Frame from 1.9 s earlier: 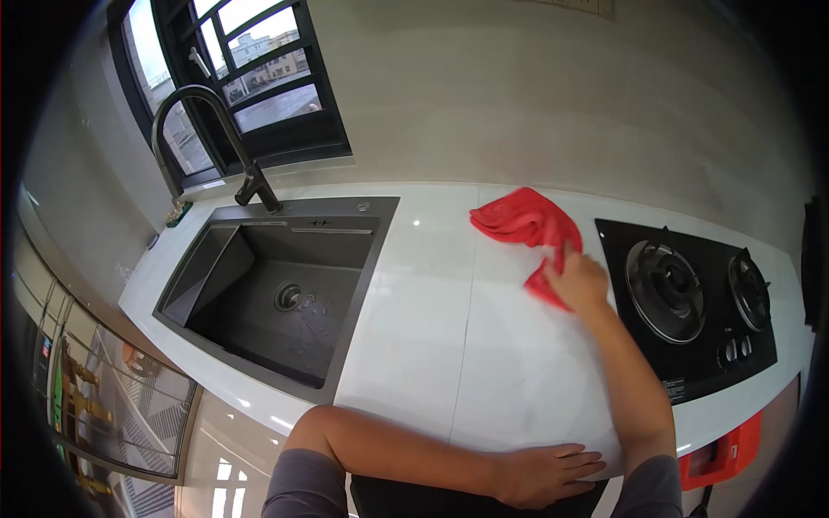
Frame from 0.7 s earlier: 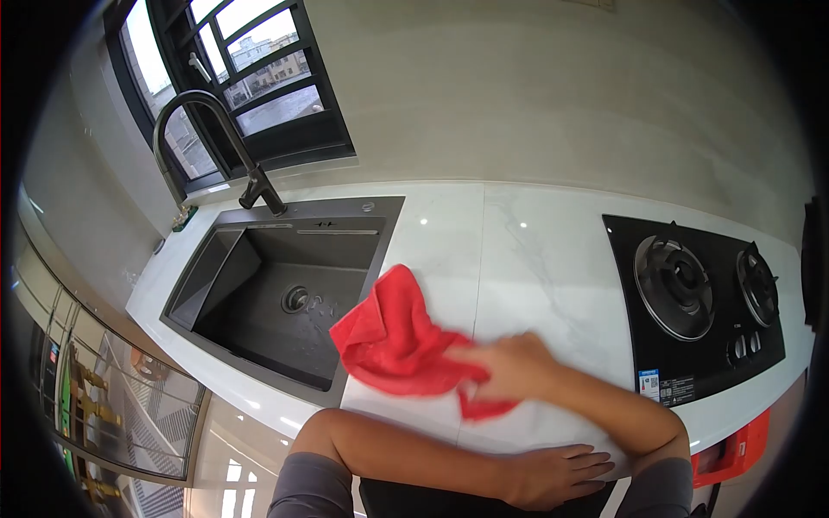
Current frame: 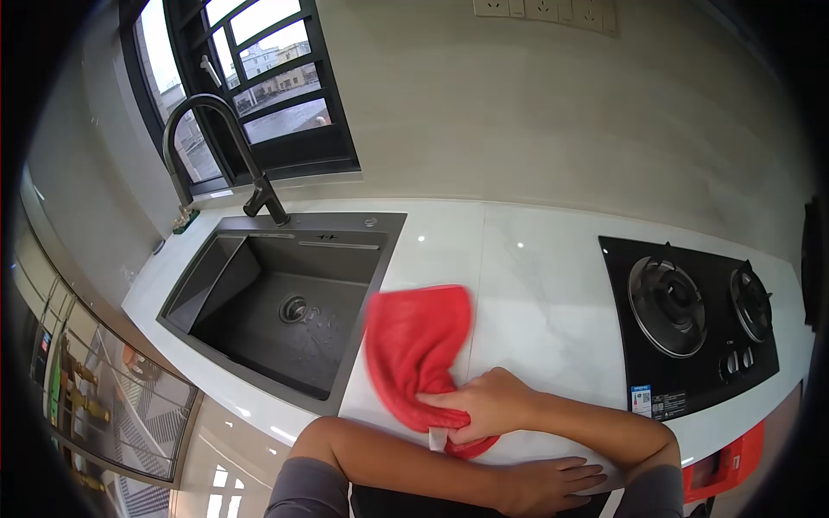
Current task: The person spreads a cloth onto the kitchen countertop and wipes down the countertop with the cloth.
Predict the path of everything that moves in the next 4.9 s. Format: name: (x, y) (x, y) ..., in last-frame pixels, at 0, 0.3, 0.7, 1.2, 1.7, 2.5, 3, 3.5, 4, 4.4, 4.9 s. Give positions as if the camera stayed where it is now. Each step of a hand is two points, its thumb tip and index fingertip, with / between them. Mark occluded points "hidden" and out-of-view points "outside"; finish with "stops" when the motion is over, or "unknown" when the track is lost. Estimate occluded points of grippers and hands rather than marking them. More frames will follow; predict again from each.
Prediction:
red cleaning cloth: (414, 354) (451, 302) (517, 271) (462, 302) (471, 329) (492, 312) (555, 251) (465, 324) (565, 244) (433, 345) (537, 250)
right hand: (455, 432)/(429, 390) (515, 309)/(511, 279) (509, 329)/(519, 306) (524, 306)/(524, 280) (466, 405)/(459, 371) (470, 369)/(481, 346) (578, 263)/(592, 263) (459, 398)/(460, 350) (572, 272)/(589, 270) (451, 427)/(430, 386) (547, 286)/(560, 272)

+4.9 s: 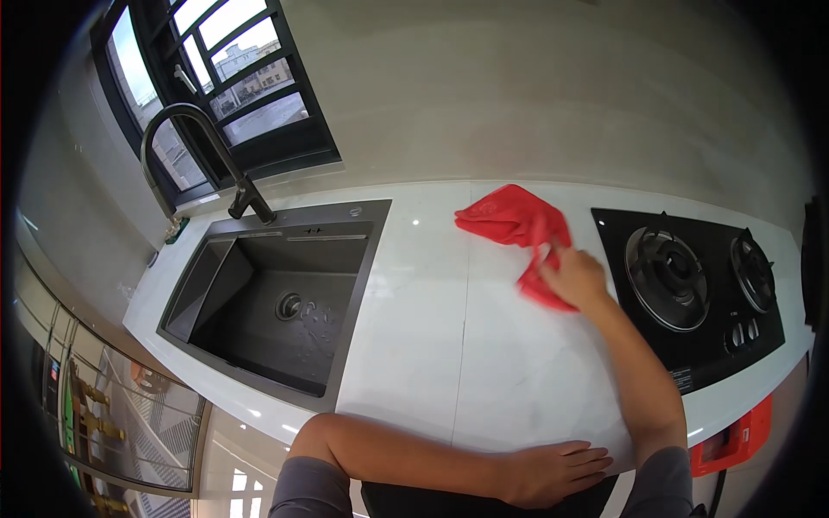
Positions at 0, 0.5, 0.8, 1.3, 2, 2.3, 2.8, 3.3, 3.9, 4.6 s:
red cleaning cloth: (526, 227) (428, 314) (527, 225) (448, 292) (467, 289) (528, 221) (476, 275) (516, 241) (552, 216) (493, 254)
right hand: (539, 264)/(552, 248) (473, 349)/(465, 322) (554, 249)/(570, 233) (476, 322)/(477, 306) (458, 350)/(461, 323) (553, 246)/(559, 233) (472, 331)/(454, 311) (501, 288)/(501, 283) (567, 235)/(571, 232) (512, 276)/(513, 273)

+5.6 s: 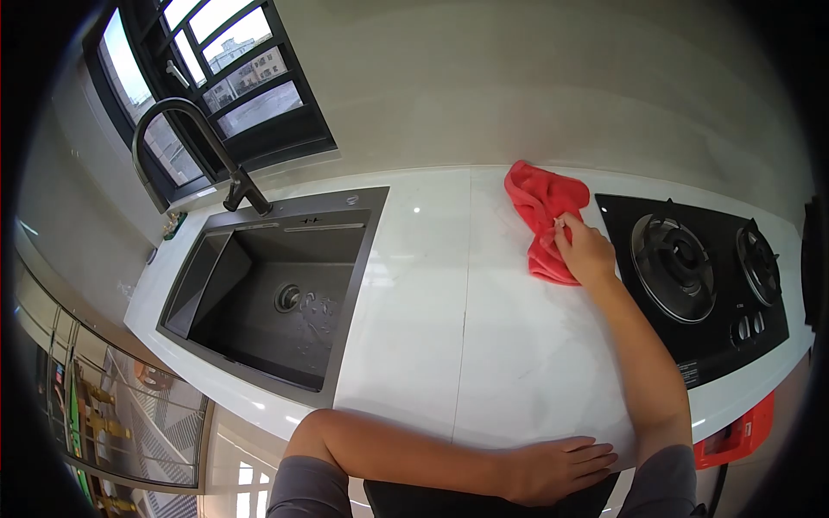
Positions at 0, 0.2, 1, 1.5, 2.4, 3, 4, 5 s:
red cleaning cloth: (545, 211) (502, 270) (522, 231) (514, 230) (525, 207) (462, 314) (491, 243) (546, 209)
right hand: (549, 235)/(551, 230) (468, 336)/(472, 331) (506, 281)/(508, 275) (534, 252)/(535, 243) (561, 228)/(563, 223) (469, 358)/(462, 355) (512, 268)/(507, 267) (549, 236)/(547, 234)

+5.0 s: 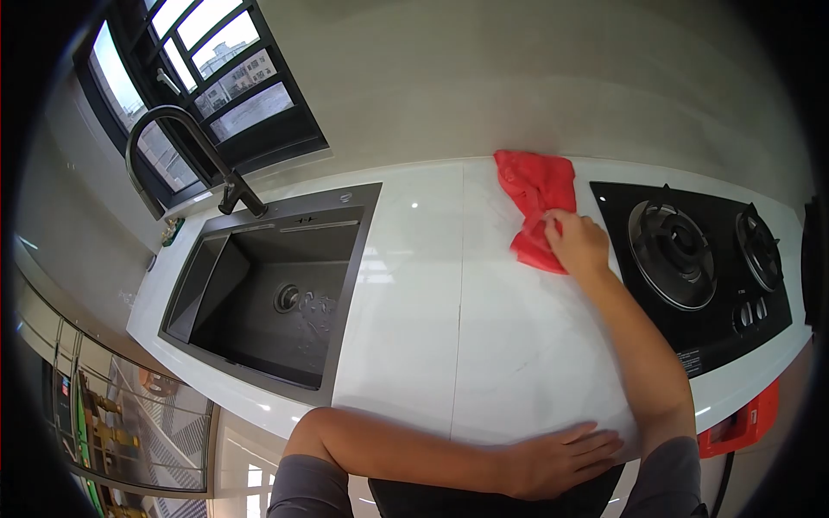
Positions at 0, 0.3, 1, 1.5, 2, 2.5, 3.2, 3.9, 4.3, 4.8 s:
red cleaning cloth: (539, 198) (459, 320) (507, 246) (500, 229) (453, 320) (542, 195) (505, 211) (484, 243) (487, 274) (544, 188)
right hand: (542, 226)/(541, 224) (435, 399)/(421, 392) (488, 296)/(479, 294) (525, 247)/(524, 243) (433, 416)/(433, 394) (538, 237)/(549, 220) (527, 253)/(531, 232) (521, 279)/(521, 263) (461, 350)/(455, 333) (547, 231)/(556, 216)

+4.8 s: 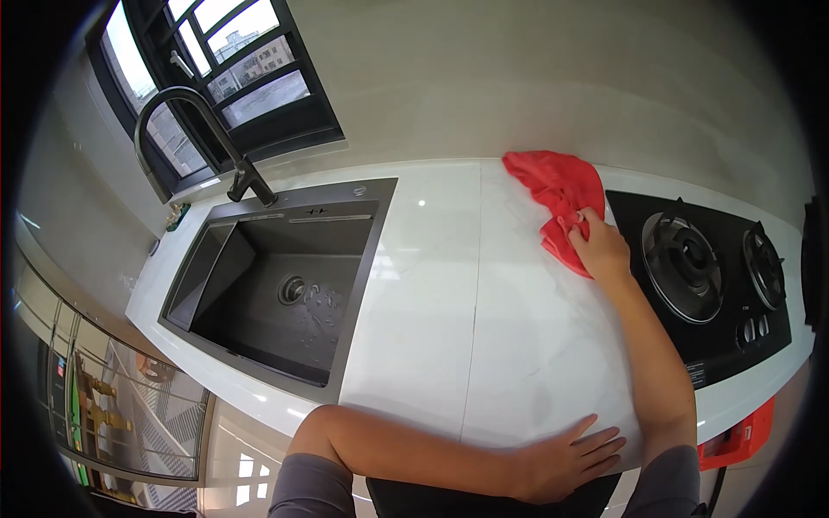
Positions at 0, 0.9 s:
red cleaning cloth: (563, 194) (523, 236)
right hand: (565, 237)/(574, 222) (510, 307)/(506, 292)

